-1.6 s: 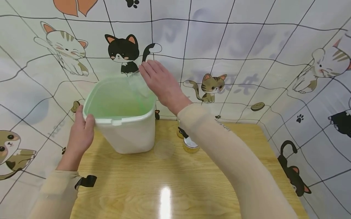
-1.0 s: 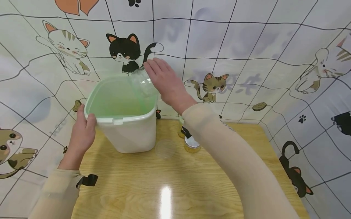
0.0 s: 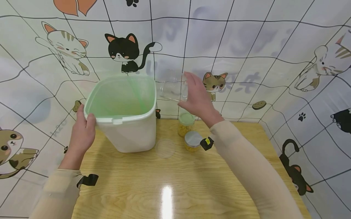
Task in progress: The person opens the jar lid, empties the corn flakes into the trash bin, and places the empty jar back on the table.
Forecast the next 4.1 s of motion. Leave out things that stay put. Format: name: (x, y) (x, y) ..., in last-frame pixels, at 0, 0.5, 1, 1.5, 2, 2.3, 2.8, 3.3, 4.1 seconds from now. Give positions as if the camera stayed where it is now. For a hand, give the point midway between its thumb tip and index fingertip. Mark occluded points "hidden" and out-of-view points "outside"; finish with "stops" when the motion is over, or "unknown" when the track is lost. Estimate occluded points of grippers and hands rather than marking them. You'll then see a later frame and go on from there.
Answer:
wide clear plastic jar: (173, 88) (192, 102) (209, 119) (220, 138) (227, 146) (233, 147) (238, 148) stops
right hand: (183, 88) (198, 105) (213, 123) (225, 139) (233, 148) (236, 150) (241, 151) (243, 147) (208, 136)

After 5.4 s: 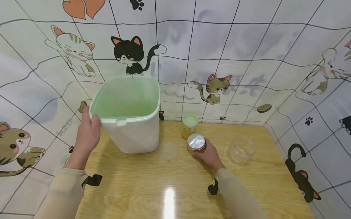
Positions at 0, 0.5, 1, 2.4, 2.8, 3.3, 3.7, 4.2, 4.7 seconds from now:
small clear screw-top jar: (197, 147) (199, 147) (196, 148) (192, 156) stops
silver metal jar lid: (196, 142) (197, 142) (195, 143) (189, 151) (188, 153) (187, 156) (187, 157) (187, 155) (188, 153)
left hand: (92, 109) (91, 108) (85, 110) (169, 153) (185, 151) (192, 156) (192, 156) (192, 154) (191, 149)
right hand: (199, 146) (200, 147) (198, 148) (192, 155) (190, 158) (188, 160) (188, 161) (188, 159) (187, 158)

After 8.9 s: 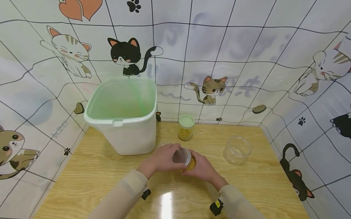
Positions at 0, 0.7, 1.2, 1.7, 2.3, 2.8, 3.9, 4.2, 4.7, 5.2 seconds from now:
silver metal jar lid: (182, 158) (181, 160) (182, 159) (181, 160) (182, 157) (177, 154) (150, 164) (150, 163) (152, 165) (150, 167)
left hand: (186, 157) (185, 161) (188, 158) (188, 162) (189, 158) (184, 155) (155, 163) (154, 161) (155, 163) (153, 166)
right hand: (185, 162) (185, 162) (184, 162) (185, 162) (186, 160) (187, 163) (192, 162) stops

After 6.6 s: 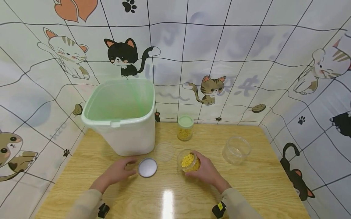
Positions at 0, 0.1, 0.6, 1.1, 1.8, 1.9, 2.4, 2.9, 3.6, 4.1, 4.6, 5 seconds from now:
small clear screw-top jar: (189, 162) (189, 161) (187, 155) (180, 145) (177, 124) (176, 120) (168, 104) (162, 94) (155, 91) stops
left hand: (138, 165) (132, 164) (103, 144) (79, 113) (85, 108) stops
right hand: (190, 162) (190, 161) (187, 155) (180, 146) (177, 124) (176, 120) (169, 105) (165, 95) (161, 90) (160, 88) (156, 88) (156, 88)

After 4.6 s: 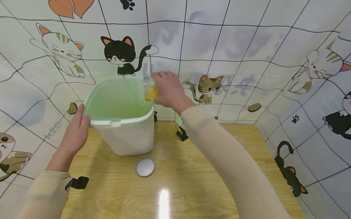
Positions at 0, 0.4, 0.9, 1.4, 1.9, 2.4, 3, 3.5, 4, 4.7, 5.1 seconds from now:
small clear screw-top jar: (152, 89) (151, 88) (150, 87) (149, 88) (148, 88) (147, 89) (146, 87) (145, 87) (148, 87) (162, 89) (176, 94)
right hand: (154, 87) (154, 87) (154, 85) (155, 85) (154, 86) (153, 85) (152, 82) (150, 80) (154, 83) (165, 89) (179, 94)

